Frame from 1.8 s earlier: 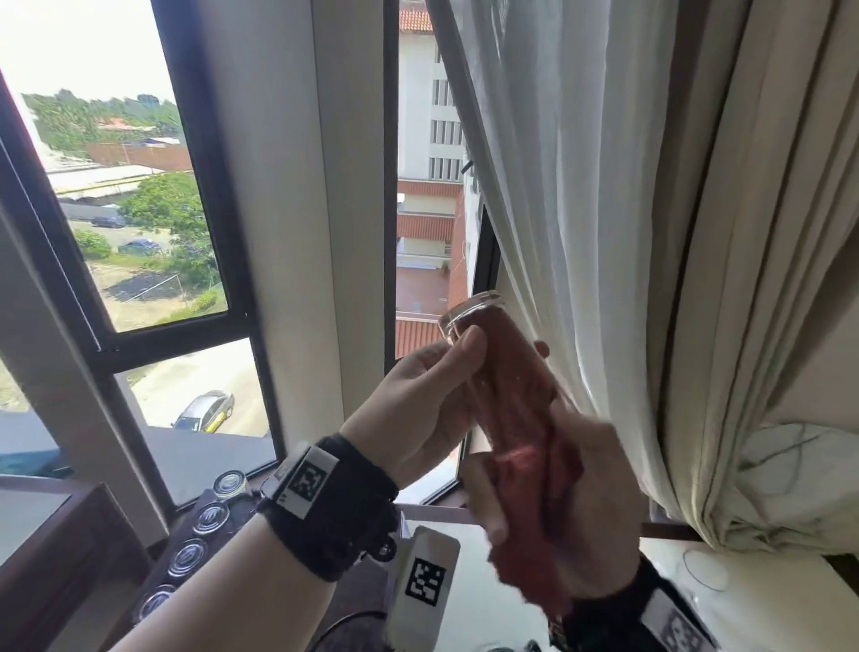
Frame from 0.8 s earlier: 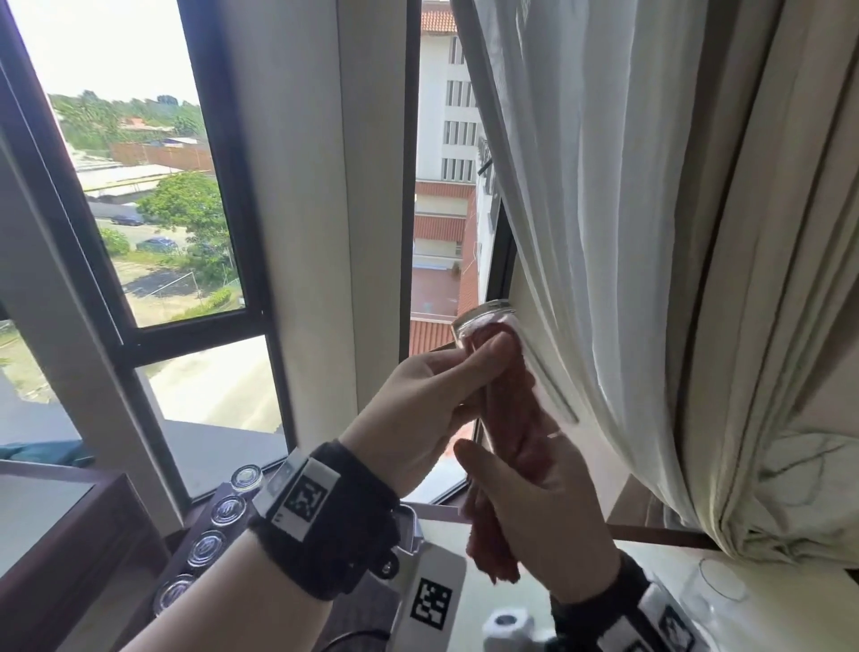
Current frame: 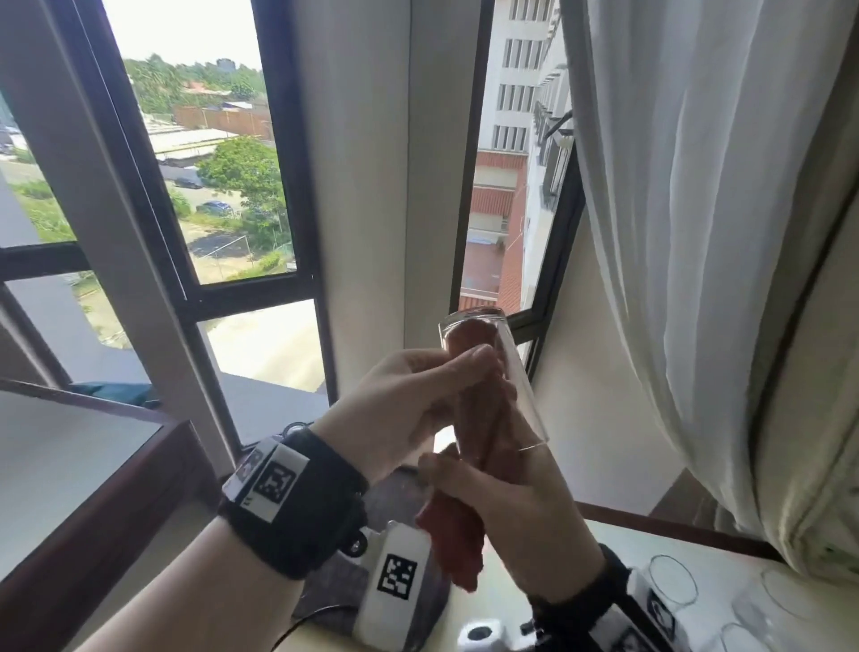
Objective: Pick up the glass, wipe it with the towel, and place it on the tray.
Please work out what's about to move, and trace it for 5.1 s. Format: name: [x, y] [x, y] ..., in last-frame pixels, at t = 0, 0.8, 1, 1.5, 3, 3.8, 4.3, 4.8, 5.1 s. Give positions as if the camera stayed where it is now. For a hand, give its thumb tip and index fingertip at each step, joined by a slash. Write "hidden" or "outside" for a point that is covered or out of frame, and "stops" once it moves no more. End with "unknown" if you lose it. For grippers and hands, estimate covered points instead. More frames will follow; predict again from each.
clear drinking glass: [491, 382] [375, 490] [392, 490] [386, 469] [387, 462] stops
clear drinking glass: hidden hidden hidden hidden outside [655, 505] [647, 473] hidden hidden
red towel: [470, 450] [505, 512] [493, 543] [534, 584] outside [714, 462] [726, 426] hidden hidden
left hand: [488, 371]/[499, 397] [399, 489]/[372, 481] [411, 493]/[384, 487] [399, 480]/[373, 465] outside [663, 434]/[676, 441] [651, 404]/[677, 427] unknown
right hand: [425, 462]/[432, 400] [499, 513]/[483, 478] [498, 544]/[477, 516] [531, 576]/[530, 578] outside [705, 506]/[734, 418] [700, 472]/[740, 379] unknown

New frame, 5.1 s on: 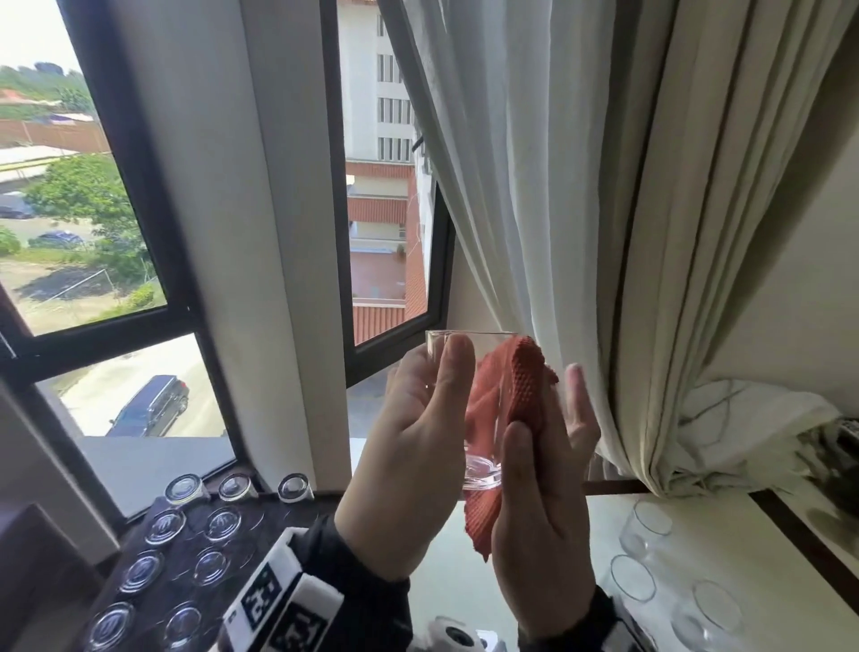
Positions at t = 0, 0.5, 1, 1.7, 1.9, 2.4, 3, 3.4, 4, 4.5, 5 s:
clear drinking glass: hidden hidden hidden [450, 379] [444, 367] [464, 378] [473, 383] [461, 370] [472, 376] [471, 368] [474, 369]
red towel: hidden hidden hidden [479, 383] [479, 445] [485, 428] [500, 412] [485, 450] [503, 407] [501, 405] [509, 380]

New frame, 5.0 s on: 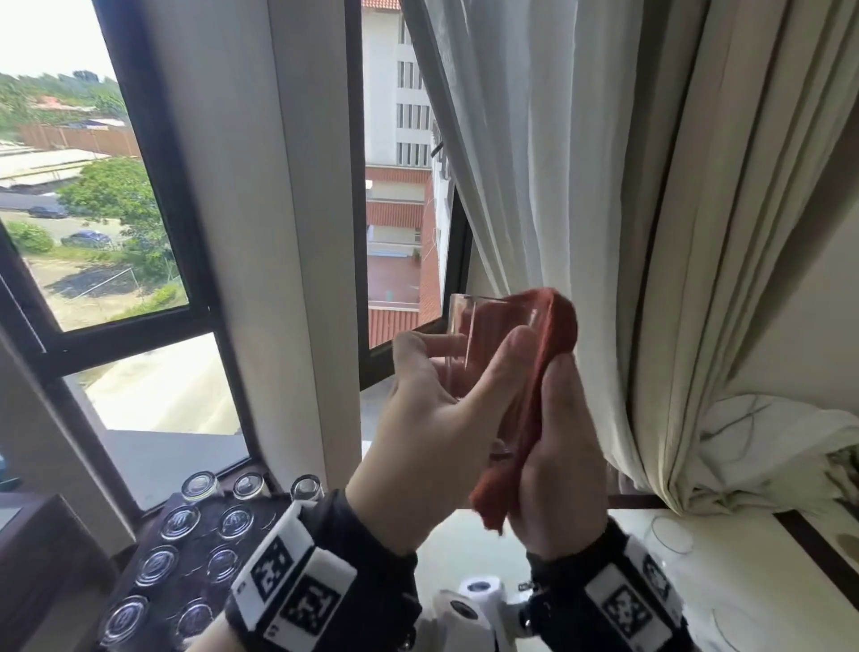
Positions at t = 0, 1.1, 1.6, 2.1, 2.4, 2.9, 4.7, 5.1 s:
clear drinking glass: [491, 378] [485, 345] [503, 362] [496, 351] [507, 361] [493, 362] [503, 346] [487, 326]
red towel: [526, 390] [513, 371] [539, 352] [524, 361] [533, 394] [525, 397] [527, 395] [523, 404]
left hand: [536, 343]/[475, 347] [470, 291]/[481, 298] [517, 316]/[523, 329] [495, 294]/[490, 294] [502, 327]/[510, 318] [564, 345]/[521, 328] [489, 315]/[493, 303] [475, 283]/[480, 280]
right hand: [544, 362]/[506, 331] [516, 374]/[520, 299] [552, 341]/[570, 269] [535, 361]/[539, 286] [553, 363]/[515, 336] [558, 416]/[511, 373] [542, 374]/[532, 317] unknown

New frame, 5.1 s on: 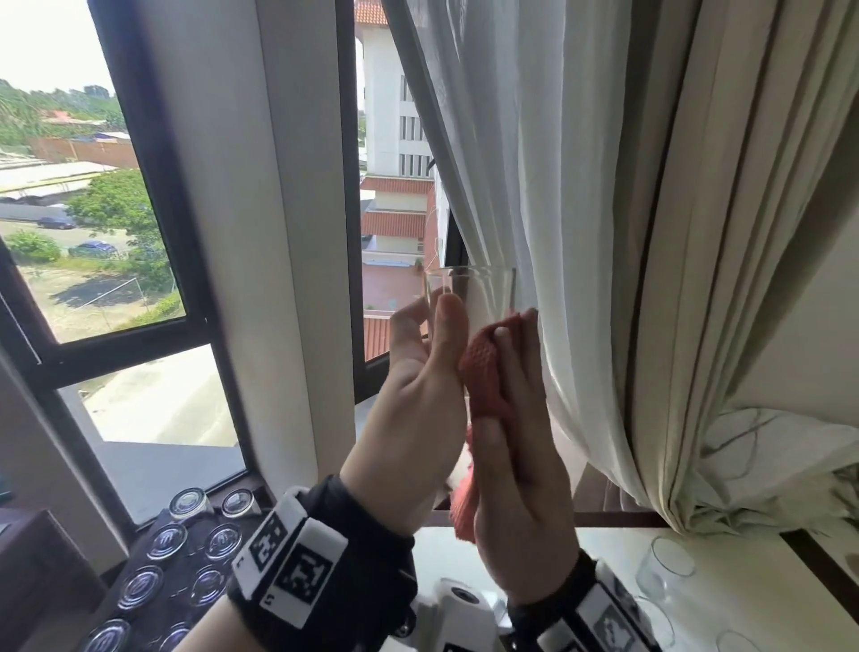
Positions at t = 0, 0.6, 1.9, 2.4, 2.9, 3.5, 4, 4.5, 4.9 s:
clear drinking glass: [468, 347] [465, 342] [468, 343] [489, 366] [487, 366] [467, 342] [469, 358] [486, 407] [478, 391]
red towel: [502, 431] [494, 447] [486, 416] [525, 385] [519, 397] [472, 438] [469, 492] [533, 411] [527, 433]
left hand: [453, 304]/[463, 299] [516, 327]/[440, 314] [441, 290]/[465, 303] [484, 343]/[507, 338] [477, 330]/[479, 314] [444, 305]/[472, 308] [510, 376]/[457, 313] [488, 466]/[460, 366] [504, 448]/[445, 366]

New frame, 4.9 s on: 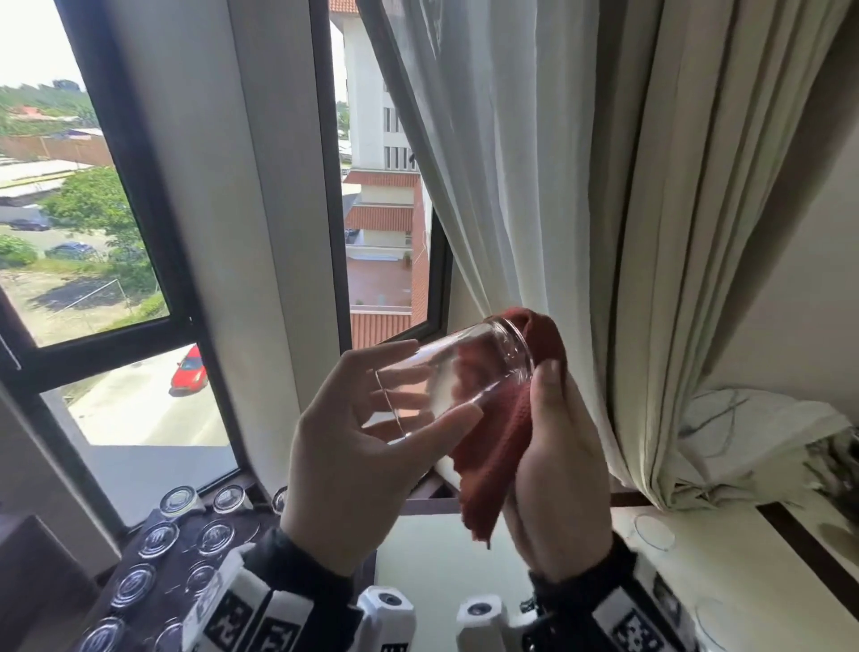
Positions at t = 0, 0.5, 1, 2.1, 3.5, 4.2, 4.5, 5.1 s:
clear drinking glass: [454, 375] [447, 359] [462, 370] [441, 324] [442, 314] [479, 321] [488, 328] [485, 349]
red towel: [502, 414] [496, 427] [517, 388] [497, 381] [439, 366] [504, 367] [482, 342] [471, 364]
left hand: [479, 429]/[422, 352] [468, 413]/[409, 330] [464, 421]/[413, 333] [438, 309]/[470, 343] [450, 316]/[465, 344] [460, 325]/[476, 334] [495, 297]/[494, 331] [479, 322]/[479, 342]
right hand: [550, 365]/[507, 342] [539, 343]/[468, 354] [553, 306]/[499, 313] [457, 367]/[475, 352] [449, 420]/[403, 362] [503, 350]/[500, 358] [470, 401]/[449, 331] [466, 408]/[431, 325]

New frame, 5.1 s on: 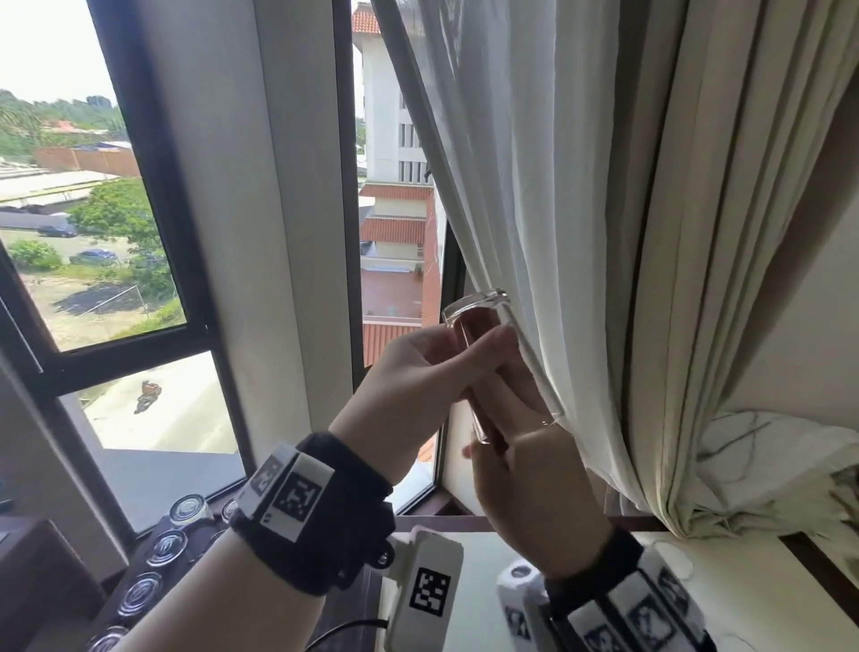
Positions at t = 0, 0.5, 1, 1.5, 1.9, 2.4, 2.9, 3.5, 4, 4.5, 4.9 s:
clear drinking glass: [502, 368] [496, 377] [485, 351] [502, 351] [485, 365] [485, 359] [478, 365] [465, 369] [437, 368] [377, 385] [288, 441]
red towel: [487, 383] [480, 401] [515, 400] [497, 386] [470, 383] [466, 388] [500, 389] [461, 407] [430, 405] [374, 420] [372, 507]
left hand: [498, 341]/[495, 361] [491, 351]/[495, 369] [472, 336]/[488, 367] [479, 327]/[499, 344] [483, 348]/[476, 374] [483, 341]/[481, 359] [443, 355]/[462, 371] [444, 340]/[464, 354] [412, 337]/[430, 354] [348, 363]/[376, 370] [287, 429]/[295, 409]
right hand: [482, 427]/[449, 344] [457, 455]/[452, 353] [489, 387]/[501, 398] [444, 423]/[477, 319] [447, 434]/[438, 339] [422, 453]/[448, 334] [489, 384]/[494, 394] [403, 456]/[428, 363] [379, 471]/[401, 351] [337, 472]/[345, 367] [357, 527]/[360, 493]

